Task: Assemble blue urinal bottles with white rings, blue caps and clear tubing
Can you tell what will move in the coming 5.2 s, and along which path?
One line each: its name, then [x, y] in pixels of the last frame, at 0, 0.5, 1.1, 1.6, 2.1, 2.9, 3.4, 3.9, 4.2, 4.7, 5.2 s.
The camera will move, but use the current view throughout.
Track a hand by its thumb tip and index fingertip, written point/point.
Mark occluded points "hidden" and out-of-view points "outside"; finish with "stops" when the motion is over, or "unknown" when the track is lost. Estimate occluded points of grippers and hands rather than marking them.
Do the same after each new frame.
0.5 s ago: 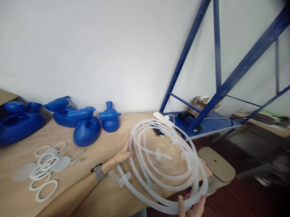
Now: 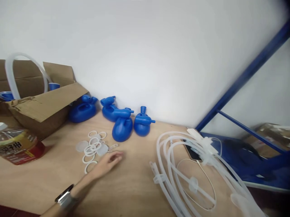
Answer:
blue urinal bottle: [142, 124] [142, 124] [142, 126] [136, 144] [132, 155] [131, 154] [133, 155] [135, 155] [138, 156] [137, 156] [136, 152]
white plastic ring: [91, 167] [91, 167] [91, 167] [91, 167] [105, 163] [87, 211] outside [122, 152] [125, 158] [124, 160] [129, 158]
left hand: [122, 156]/[124, 153] [105, 156]/[108, 148] [101, 148]/[104, 146] [91, 147]/[95, 144] [99, 167]/[105, 166] outside outside [123, 159]/[127, 144] [126, 168]/[130, 149] [122, 170]/[128, 149] [120, 164]/[126, 169]

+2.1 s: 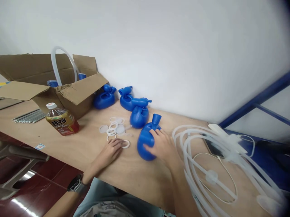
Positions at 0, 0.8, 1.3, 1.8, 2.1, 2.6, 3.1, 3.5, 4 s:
blue urinal bottle: [149, 141] [148, 140] [149, 141] [152, 141] [155, 142] [154, 142] [152, 138] stops
white plastic ring: [125, 144] [112, 176] [101, 205] [142, 135] [145, 140] [143, 142] [147, 142] [149, 142] [146, 135]
left hand: [121, 146]/[125, 146] outside outside/[109, 204] [144, 141]/[146, 129] [146, 148]/[149, 134] [142, 150]/[147, 134] [140, 145]/[146, 150] [141, 145]/[146, 150] [142, 140]/[150, 125]
right hand: [146, 142]/[149, 133] [147, 143]/[150, 135] [147, 146]/[152, 134] [152, 150]/[159, 134] [157, 153]/[164, 140] [157, 153]/[159, 138] [157, 147]/[157, 134] [157, 149]/[158, 135] [156, 146]/[157, 133]

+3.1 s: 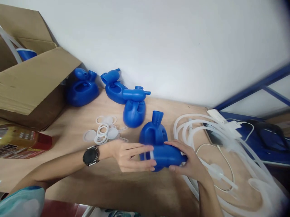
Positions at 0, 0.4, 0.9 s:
left hand: [142, 163]/[153, 173] [144, 164]/[152, 170] [146, 162]/[157, 144]

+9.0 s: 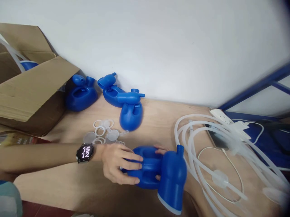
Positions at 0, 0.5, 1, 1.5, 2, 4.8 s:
blue urinal bottle: [155, 169] [153, 152] [154, 143] [157, 144] stops
clear tube with cap: [190, 169] [190, 169] [190, 169] outside outside outside
white plastic ring: [169, 205] [167, 174] [173, 160] [174, 165] stops
white plastic ring: hidden [126, 135] [130, 124] stops
left hand: [121, 186]/[134, 183] [103, 141]/[106, 135] [101, 150]/[105, 143] [121, 161]/[125, 156] [154, 214]/[159, 188] unknown
right hand: [155, 174]/[155, 153] [155, 156]/[157, 132] [169, 156]/[172, 131] [179, 178]/[180, 166] [164, 215]/[163, 199] [241, 193]/[238, 182]

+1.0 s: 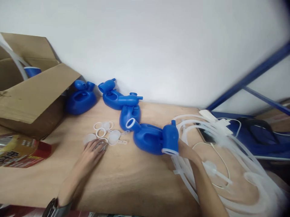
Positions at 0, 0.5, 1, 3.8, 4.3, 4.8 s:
clear tube with cap: [190, 184] [214, 206] [200, 193] [253, 176] [234, 181] [216, 186]
left hand: [104, 149]/[107, 144] [124, 157]/[128, 152] [156, 199]/[159, 179] unknown
right hand: [166, 149]/[168, 129] [176, 170]/[177, 160] [165, 196]/[164, 184] [221, 168]/[219, 160] unknown

